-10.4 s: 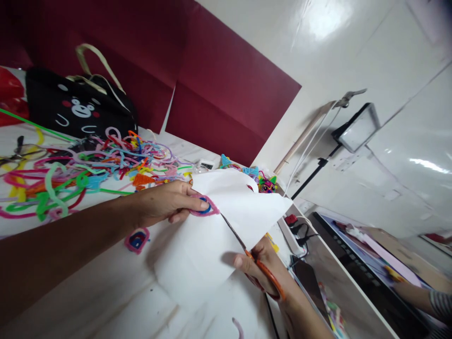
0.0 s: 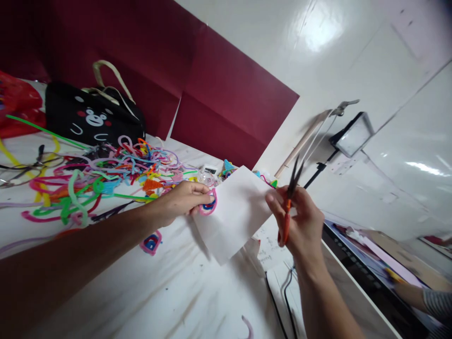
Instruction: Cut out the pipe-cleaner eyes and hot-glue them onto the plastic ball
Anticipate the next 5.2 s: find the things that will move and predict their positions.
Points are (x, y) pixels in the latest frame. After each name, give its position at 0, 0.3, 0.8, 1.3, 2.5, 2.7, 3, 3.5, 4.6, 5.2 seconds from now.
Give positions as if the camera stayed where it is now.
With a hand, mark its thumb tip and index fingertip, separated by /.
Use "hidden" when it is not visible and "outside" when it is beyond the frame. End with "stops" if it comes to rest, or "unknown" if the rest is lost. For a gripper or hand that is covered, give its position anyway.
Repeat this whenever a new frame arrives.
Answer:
orange-handled scissors: (288, 202) (303, 246) (229, 257) (230, 254) (229, 250) (231, 250) (231, 252) (232, 251) (237, 254) (241, 255)
pink and blue pipe-cleaner eye: (208, 202) (210, 200) (214, 197) (216, 199) (219, 206) (219, 206) (220, 206) (220, 206) (220, 212) (221, 217)
white paper sheet: (233, 213) (228, 209) (235, 213) (238, 214) (244, 216) stops
left hand: (216, 199)/(209, 205) (215, 195)/(210, 198) (219, 191)/(214, 195) (221, 195)/(216, 199) (223, 201)/(217, 206) (224, 201)/(218, 207) (225, 201)/(218, 208) (223, 200)/(217, 207) (226, 207)/(219, 213) (229, 212)/(221, 217)
right hand: (267, 196)/(278, 193) (272, 229)/(280, 226) (222, 244)/(213, 265) (222, 238)/(214, 259) (220, 229)/(218, 255) (222, 231)/(218, 256) (223, 231)/(219, 258) (225, 230)/(220, 257) (230, 235)/(227, 264) (231, 238)/(231, 267)

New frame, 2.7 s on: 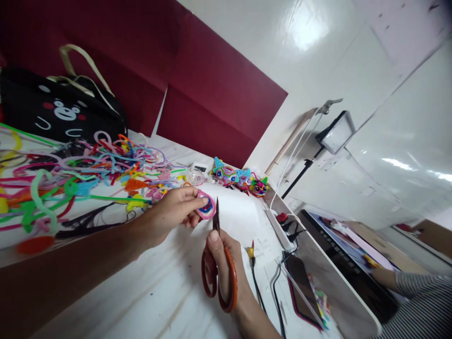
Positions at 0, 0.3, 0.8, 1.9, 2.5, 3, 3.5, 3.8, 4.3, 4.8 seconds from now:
orange-handled scissors: (218, 250) (218, 252) (219, 251) (224, 254) (229, 255) (229, 254) (230, 253) stops
pink and blue pipe-cleaner eye: (206, 205) (207, 206) (207, 205) (208, 212) (208, 217) (208, 221) (207, 224) (206, 226) (206, 228) (206, 230)
left hand: (212, 201)/(206, 206) (212, 201)/(206, 207) (211, 200)/(205, 207) (214, 206)/(206, 213) (216, 212)/(209, 216) (217, 216)/(208, 221) (216, 220)/(209, 223) (217, 222)/(209, 224) (216, 225)/(209, 226) (215, 226)/(206, 227)
right hand: (209, 232)/(205, 258) (209, 231)/(206, 259) (211, 231)/(207, 258) (217, 235)/(214, 265) (218, 239)/(219, 268) (219, 241)/(222, 268) (219, 241)/(224, 266) (218, 244)/(226, 269) (217, 246)/(221, 266) (216, 243)/(223, 263)

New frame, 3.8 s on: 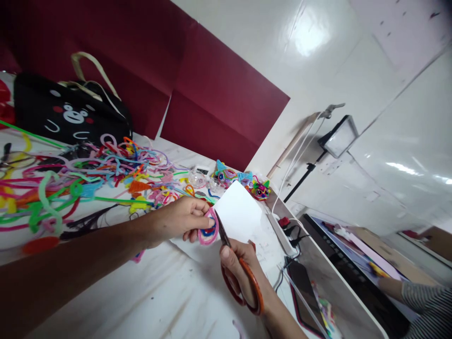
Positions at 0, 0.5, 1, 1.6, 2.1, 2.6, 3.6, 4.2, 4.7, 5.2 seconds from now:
orange-handled scissors: (232, 257) (232, 257) (231, 255) (231, 258) (231, 253) (246, 219) (225, 248) (247, 230) (237, 254) (207, 271)
pink and blue pipe-cleaner eye: (208, 229) (208, 231) (208, 233) (207, 237) (205, 235) (207, 223) (211, 212) (205, 201) (182, 213) (185, 227)
white paper sheet: (232, 220) (232, 222) (231, 223) (214, 254) (206, 266) (215, 249) (189, 251) (216, 216) (232, 219) (230, 220)
left hand: (219, 225)/(211, 227) (218, 228)/(211, 230) (217, 230)/(208, 231) (217, 232)/(208, 234) (216, 230)/(206, 234) (219, 216)/(211, 218) (216, 206)/(209, 207) (211, 199)/(202, 197) (188, 211)/(178, 210) (193, 223)/(180, 224)
right hand: (220, 248)/(228, 274) (219, 250)/(223, 270) (218, 247)/(225, 268) (217, 250)/(227, 269) (214, 247)/(227, 264) (230, 215)/(246, 222) (220, 251)/(226, 244) (236, 219)/(239, 221) (229, 259)/(232, 249) (208, 270)/(209, 262)

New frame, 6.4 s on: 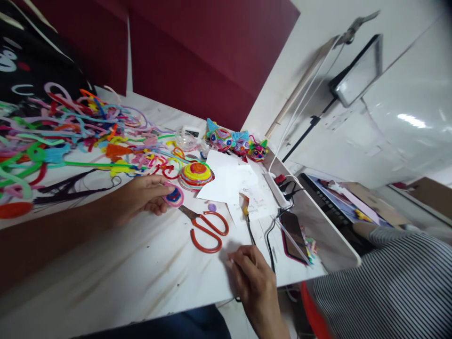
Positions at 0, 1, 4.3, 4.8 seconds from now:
pink and blue pipe-cleaner eye: (174, 196) (177, 199) (168, 226) (170, 225)
left hand: (180, 190)/(173, 193) (181, 189)/(176, 193) (143, 223)/(145, 211) unknown
right hand: (236, 260)/(227, 260) (235, 253)/(229, 247) (201, 247)/(193, 246) (168, 242)/(169, 230)

